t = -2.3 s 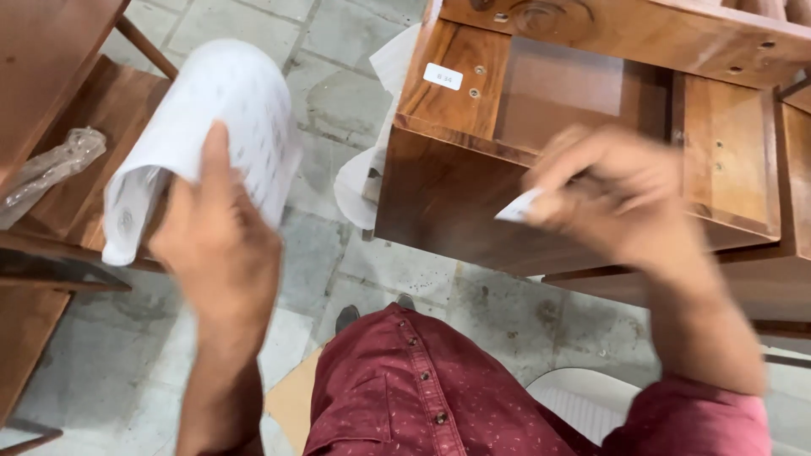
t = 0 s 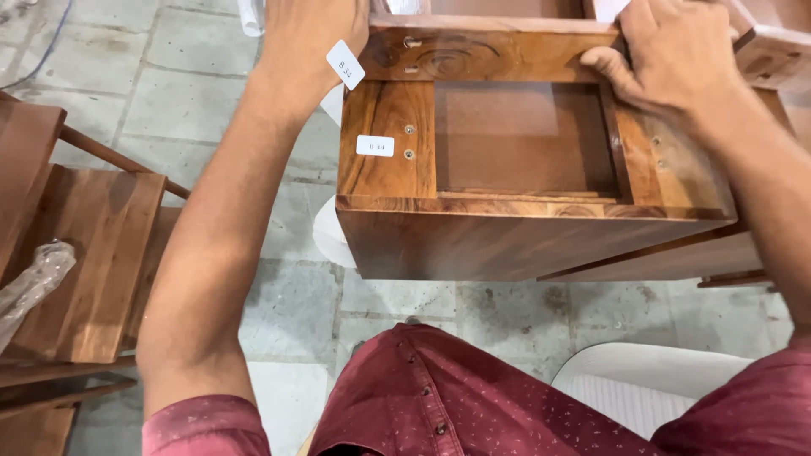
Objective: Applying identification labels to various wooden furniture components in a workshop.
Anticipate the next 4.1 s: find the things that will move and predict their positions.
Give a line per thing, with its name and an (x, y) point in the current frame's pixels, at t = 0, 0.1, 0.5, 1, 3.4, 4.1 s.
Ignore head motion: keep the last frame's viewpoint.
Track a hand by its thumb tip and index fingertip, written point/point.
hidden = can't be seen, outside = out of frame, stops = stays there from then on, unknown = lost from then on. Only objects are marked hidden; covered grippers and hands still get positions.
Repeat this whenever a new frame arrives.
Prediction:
white printed label sheets: hidden (262, 11) outside outside hidden outside
small white label sticker: hidden (350, 63) (351, 74) (388, 60) (575, 39) (557, 44)
wooden leg frame with wide rail: (539, 51) (547, 53) (554, 53) (560, 47) (543, 43) (539, 45)
right hand: (586, 60)/(630, 26) (572, 45)/(612, 39) (433, 45)/(476, 41) (567, 28)/(593, 29) (576, 37)/(613, 54) (565, 56)/(573, 29)

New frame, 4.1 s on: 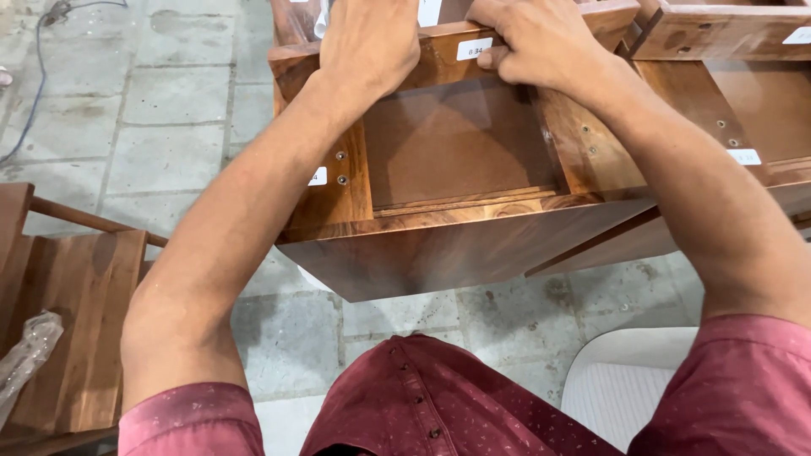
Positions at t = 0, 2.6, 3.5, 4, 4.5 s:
white printed label sheets: (322, 19) outside outside outside outside
wooden leg frame with wide rail: (454, 53) (416, 80) (416, 80) hidden hidden
left hand: (398, 19)/(406, 4) (32, 66)/outside outside outside outside
right hand: (484, 59)/(487, 33) (455, 91)/(465, 19) (479, 295)/(487, 294) unknown

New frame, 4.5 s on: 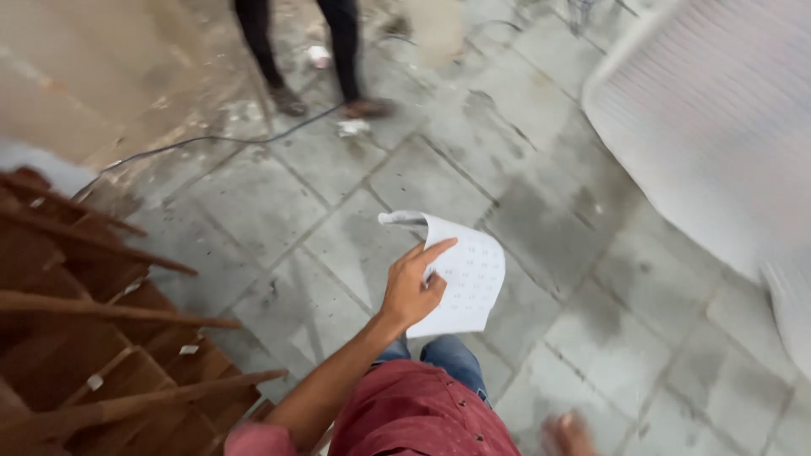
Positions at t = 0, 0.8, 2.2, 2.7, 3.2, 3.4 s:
white printed label sheets: (456, 276) (378, 17) outside outside outside outside
left hand: (434, 276)/(451, 240) (356, 16)/outside outside outside outside outside

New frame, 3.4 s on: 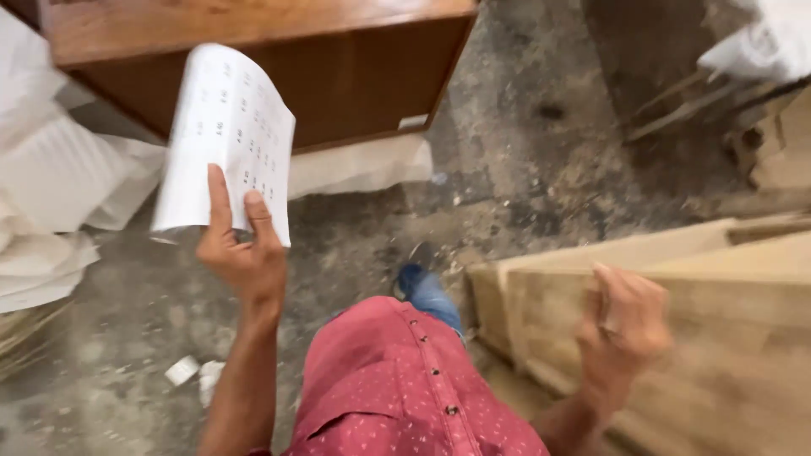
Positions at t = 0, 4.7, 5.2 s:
white printed label sheets: (231, 146) outside outside
left hand: (256, 199)/(204, 168) outside outside

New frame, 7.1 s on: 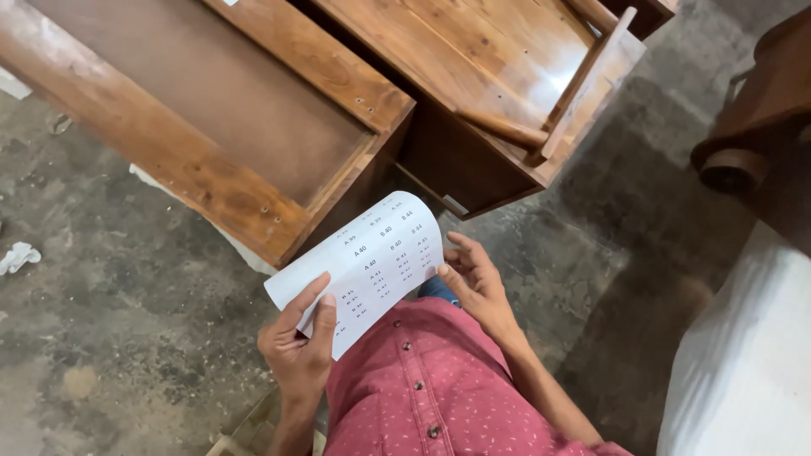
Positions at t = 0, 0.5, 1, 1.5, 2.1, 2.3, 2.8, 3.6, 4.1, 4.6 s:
white printed label sheets: (365, 269) (414, 235) (436, 281) (430, 328) (326, 407) (298, 379) (294, 298) (284, 289) (274, 289) (276, 280)
left hand: (328, 299)/(322, 278) (387, 268)/(376, 248) (430, 313)/(414, 297) (431, 365)/(417, 351) (321, 451)/(300, 441) (305, 424)/(284, 417) (313, 330)/(289, 330) (304, 314)/(281, 322) (294, 313)/(270, 321) (294, 304)/(270, 311)
right hand: (441, 268)/(447, 233) (484, 219)/(475, 206) (481, 217)/(464, 201) (474, 250)/(457, 227) (421, 178)/(418, 132) (361, 35)/outside outside outside outside outside

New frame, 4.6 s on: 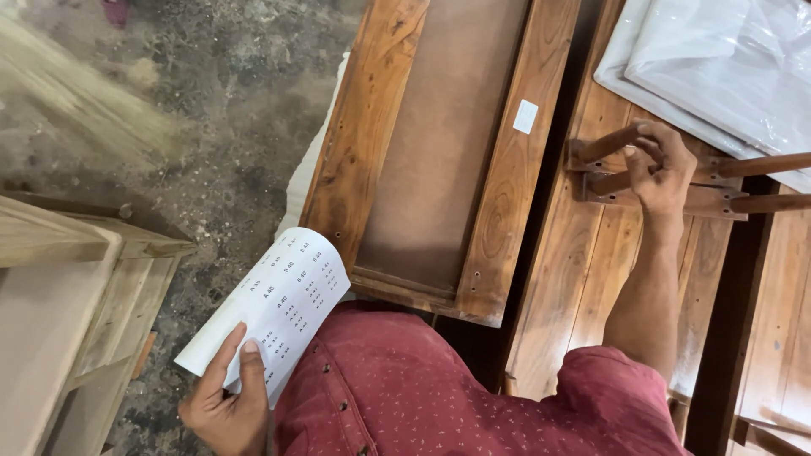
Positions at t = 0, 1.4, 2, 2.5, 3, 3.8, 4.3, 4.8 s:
white printed label sheets: (270, 313) (265, 337) (213, 311) (79, 264) (83, 244) (164, 236) (153, 251) (171, 266)
pair of wooden leg assemblies: (665, 181) (657, 186) (560, 149) (410, 101) (383, 83) (388, 110) stops
left hand: (251, 345)/(236, 326) (250, 371)/(235, 353) (187, 339)/(178, 321) (45, 296)/(45, 277) (35, 271)/(37, 251) (116, 254)/(116, 233) (115, 266)/(115, 245) (125, 287)/(117, 267)
right hand: (628, 145)/(641, 124) (638, 95)/(645, 112) (521, 39)/(532, 49) outside outside (313, 202)/(354, 173) (270, 251)/(301, 201) (267, 281)/(270, 238)

